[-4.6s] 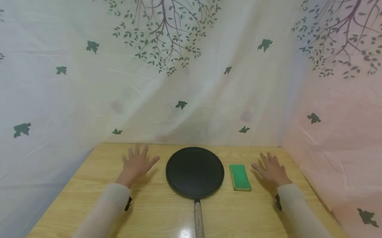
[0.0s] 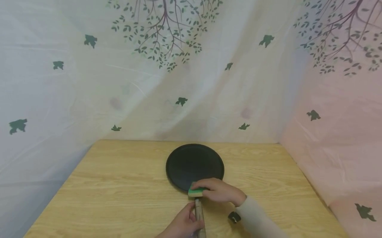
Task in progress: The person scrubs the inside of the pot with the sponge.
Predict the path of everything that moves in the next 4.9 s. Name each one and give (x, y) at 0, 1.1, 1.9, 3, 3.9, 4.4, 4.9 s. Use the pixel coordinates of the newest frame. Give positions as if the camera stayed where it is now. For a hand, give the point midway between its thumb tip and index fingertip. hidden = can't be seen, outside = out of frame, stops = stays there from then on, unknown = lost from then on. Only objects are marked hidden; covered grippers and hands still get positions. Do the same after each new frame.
green and yellow sponge: (197, 190) (182, 188) (172, 179) (168, 169) (169, 159) (174, 156) (179, 155)
right hand: (197, 189) (181, 188) (170, 180) (165, 169) (168, 159) (173, 157) (179, 157)

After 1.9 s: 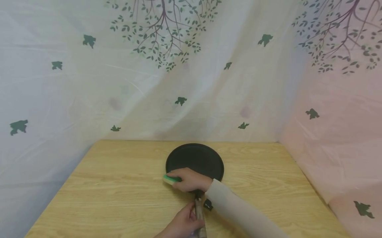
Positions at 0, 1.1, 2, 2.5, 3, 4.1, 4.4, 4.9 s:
green and yellow sponge: (172, 178) (167, 169) (169, 159) (174, 156) (179, 154) (193, 143) (197, 144) (201, 144)
left hand: (201, 213) (201, 212) (201, 211) (201, 211) (203, 214) (203, 200) stops
right hand: (170, 179) (165, 169) (167, 159) (173, 157) (179, 157) (194, 146) (198, 147) (202, 147)

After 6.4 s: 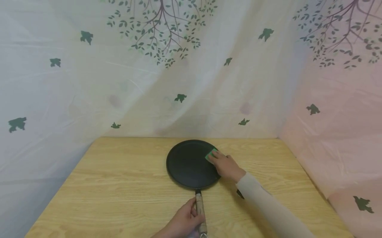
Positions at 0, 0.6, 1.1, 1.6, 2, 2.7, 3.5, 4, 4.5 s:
green and yellow sponge: (212, 156) (213, 165) (212, 171) (207, 176) (201, 180) (190, 180) (179, 176) (174, 171) (173, 165)
right hand: (212, 160) (214, 168) (213, 176) (209, 181) (202, 185) (190, 186) (178, 180) (174, 175) (171, 167)

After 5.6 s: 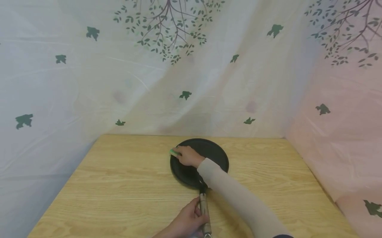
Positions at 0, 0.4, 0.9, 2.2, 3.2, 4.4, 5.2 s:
green and yellow sponge: (176, 153) (181, 148) (190, 145) (213, 151) (220, 165) (212, 180) (190, 176)
right hand: (175, 152) (180, 148) (189, 147) (211, 153) (219, 168) (211, 184) (188, 181)

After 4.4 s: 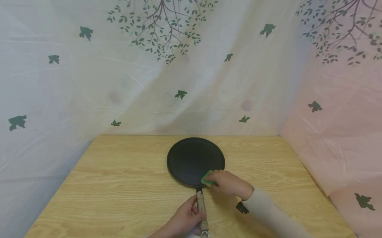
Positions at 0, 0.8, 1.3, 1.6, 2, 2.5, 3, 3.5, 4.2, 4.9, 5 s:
green and yellow sponge: (208, 178) (186, 174) (177, 167) (175, 164) (174, 158) (176, 151) (185, 145) (194, 144) (205, 149) (213, 159) (213, 160)
right hand: (207, 182) (184, 180) (175, 172) (172, 168) (171, 161) (174, 152) (184, 147) (194, 146) (206, 151) (213, 161) (214, 162)

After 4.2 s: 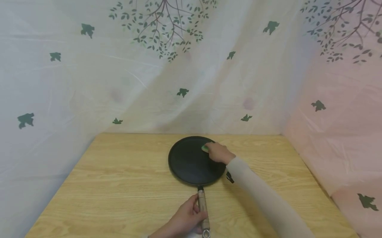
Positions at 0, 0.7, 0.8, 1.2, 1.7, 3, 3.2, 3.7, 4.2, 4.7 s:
green and yellow sponge: (207, 147) (214, 158) (215, 159) (215, 164) (212, 171) (198, 177) (193, 176) (185, 172) (180, 168) (177, 164)
right hand: (207, 149) (215, 160) (215, 161) (215, 166) (212, 174) (196, 182) (191, 181) (183, 176) (177, 172) (174, 166)

